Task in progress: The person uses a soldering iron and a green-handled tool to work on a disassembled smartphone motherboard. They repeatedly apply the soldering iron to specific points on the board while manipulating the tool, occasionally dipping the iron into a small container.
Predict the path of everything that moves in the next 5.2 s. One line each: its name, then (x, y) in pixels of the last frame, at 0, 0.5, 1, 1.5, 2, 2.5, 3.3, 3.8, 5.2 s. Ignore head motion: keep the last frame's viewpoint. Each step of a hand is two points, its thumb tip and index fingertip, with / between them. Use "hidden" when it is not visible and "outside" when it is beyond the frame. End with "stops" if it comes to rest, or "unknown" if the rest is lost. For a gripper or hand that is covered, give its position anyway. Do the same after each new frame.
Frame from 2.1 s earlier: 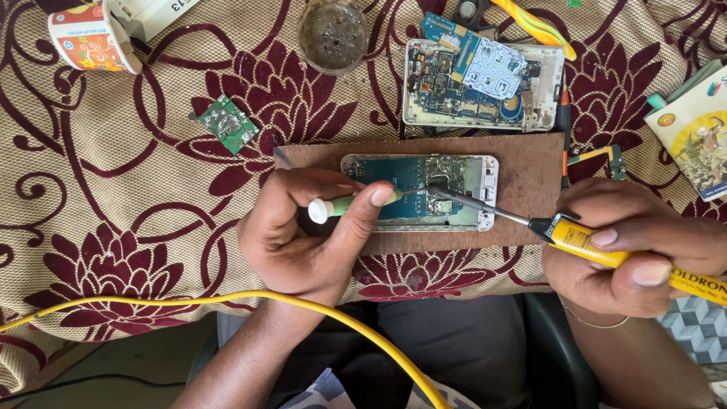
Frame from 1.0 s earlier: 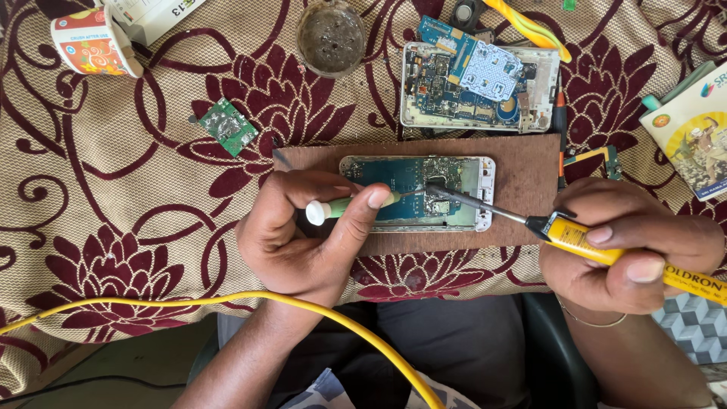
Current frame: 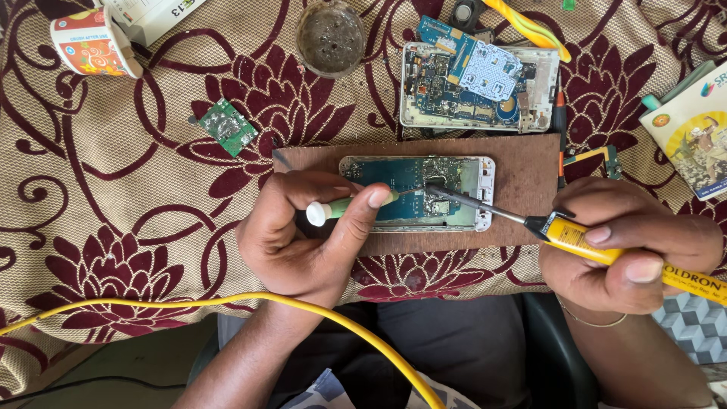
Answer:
right hand: (644, 268)/(614, 228) (638, 267)/(606, 226) (650, 272)/(606, 229) (643, 273)/(599, 229) (646, 271)/(607, 228) (650, 271)/(609, 229) (640, 272)/(621, 225) stops

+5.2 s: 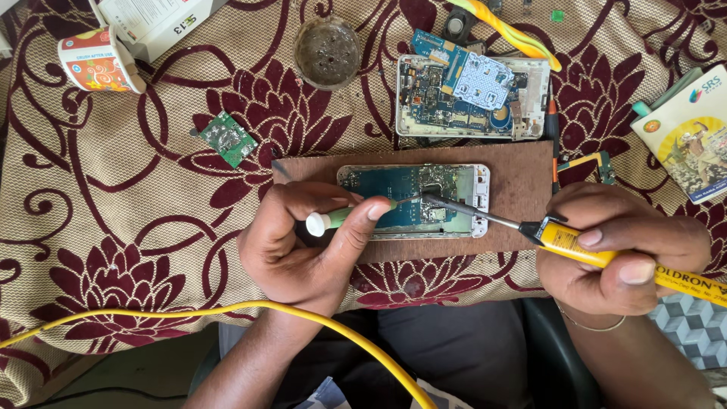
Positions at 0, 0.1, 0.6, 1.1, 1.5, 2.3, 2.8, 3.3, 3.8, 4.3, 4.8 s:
right hand: (636, 278)/(615, 230) (634, 277)/(614, 230) (638, 277)/(614, 229) (638, 273)/(611, 231) (641, 274)/(614, 232) (649, 270)/(615, 231) (653, 266)/(613, 232) (656, 267)/(613, 233) (657, 270)/(612, 232) (656, 266)/(611, 232) (648, 266)/(603, 228)

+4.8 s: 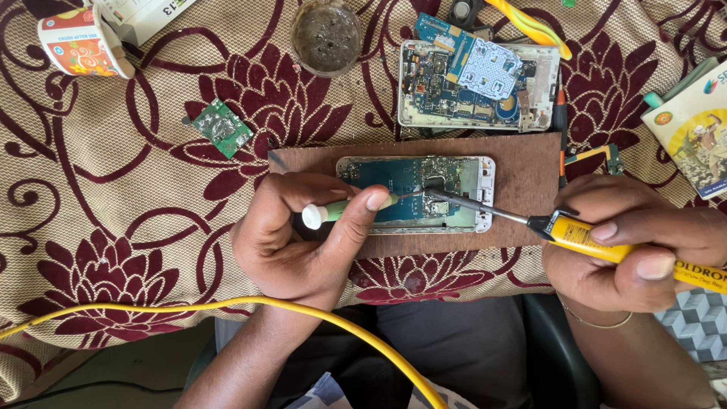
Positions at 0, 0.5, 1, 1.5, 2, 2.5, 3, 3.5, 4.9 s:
yellow soldering iron: (580, 235) (580, 235) (580, 236) (583, 237) (611, 255) (639, 230) (629, 224) (679, 218) outside
green-handled screwdriver: (346, 208) (347, 208) (347, 208) (344, 209) (319, 200) (331, 195) (332, 190) (299, 194) (250, 107)
left hand: (373, 196)/(331, 204) (373, 196)/(331, 206) (373, 198)/(331, 205) (372, 198)/(329, 211) (337, 188)/(297, 207) (366, 193)/(319, 190) (371, 184)/(316, 188) (327, 179)/(291, 186) outside/(262, 0)
right hand: (658, 263)/(610, 223) (655, 260)/(603, 221) (661, 271)/(607, 227) (660, 272)/(611, 221) (684, 296)/(635, 249) (702, 257)/(649, 209) (695, 238)/(649, 202) (721, 225)/(667, 205) outside

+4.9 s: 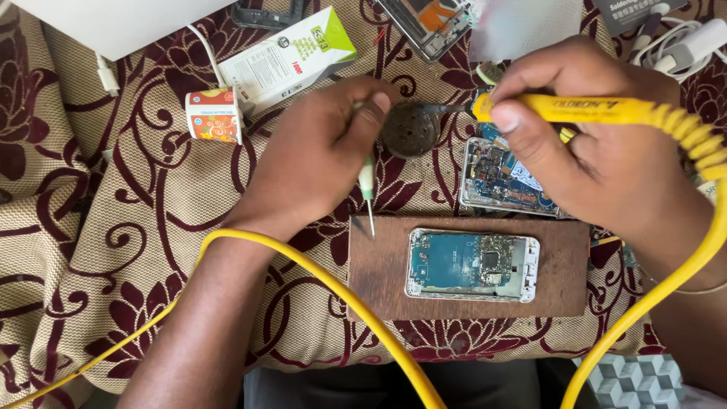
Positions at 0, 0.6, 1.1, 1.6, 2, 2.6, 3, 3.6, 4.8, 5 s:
yellow soldering iron: (511, 108) (428, 118) (422, 94) (431, 74) (498, 58) (487, 109) (440, 121) outside (633, 309) (628, 302)
green-handled screwdriver: (367, 180) (363, 188) hidden hidden hidden hidden hidden (338, 116) (430, 290) (429, 286)
left hand: (381, 104)/(391, 103) (384, 115)/(394, 106) (404, 165)/(384, 108) (407, 154)/(392, 96) (411, 161)/(394, 96) (410, 156)/(394, 90) (409, 154)/(394, 92) (358, 162)/(356, 74) (433, 288)/(397, 280) (436, 289)/(400, 281)
right hand: (498, 113)/(511, 98) (401, 136)/(441, 105) (391, 118)/(427, 90) (390, 115)/(427, 92) (507, 9)/(497, 37) (488, 118)/(496, 107) (402, 124)/(453, 108) outside (714, 323)/(654, 302) (712, 319)/(653, 298)

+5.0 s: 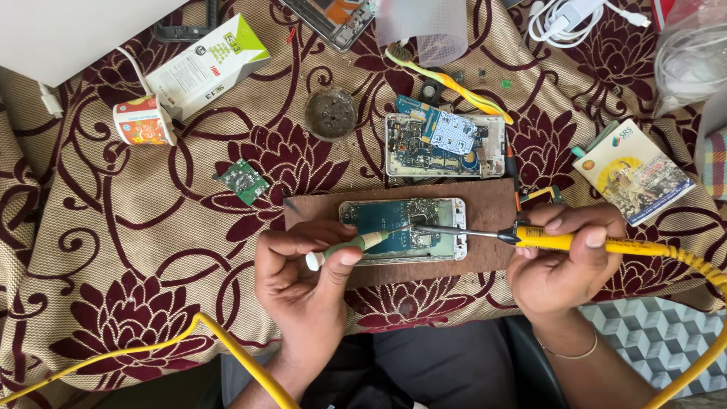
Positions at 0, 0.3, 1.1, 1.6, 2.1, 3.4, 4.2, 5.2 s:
yellow soldering iron: (541, 237) (540, 233) (541, 232) (539, 229) (536, 233) (532, 260) (530, 264) (531, 268)
left hand: (353, 250)/(318, 247) (354, 246)/(319, 246) (359, 241)/(325, 244) stops
right hand: (604, 236)/(565, 231) (601, 229)/(563, 230) (603, 227)/(567, 226) (601, 227)/(565, 224) (598, 238)/(572, 227) (577, 279)/(559, 250) (586, 290)/(563, 252) (587, 291)/(567, 260)

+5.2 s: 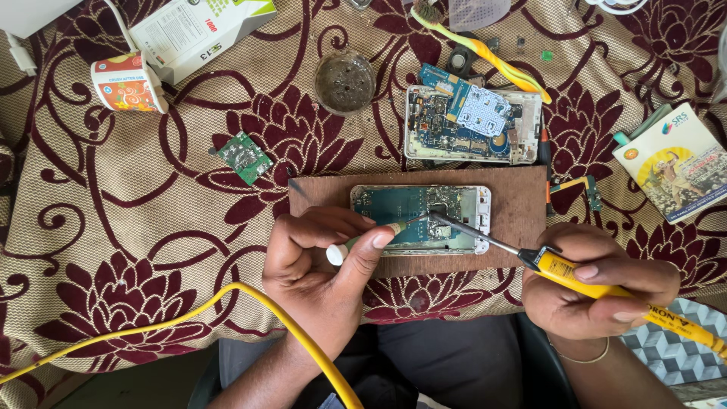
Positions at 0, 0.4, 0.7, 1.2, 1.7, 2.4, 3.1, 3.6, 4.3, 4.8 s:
yellow soldering iron: (565, 273) (560, 279) (560, 284) (556, 286) stops
right hand: (631, 307)/(607, 267) (624, 319)/(601, 272) (629, 328)/(603, 281) (617, 337)/(593, 285) (611, 332)/(594, 284) (600, 331)/(587, 283) (599, 339)/(586, 288) (597, 335)/(586, 287) (604, 339)/(584, 287) (598, 338)/(583, 288)

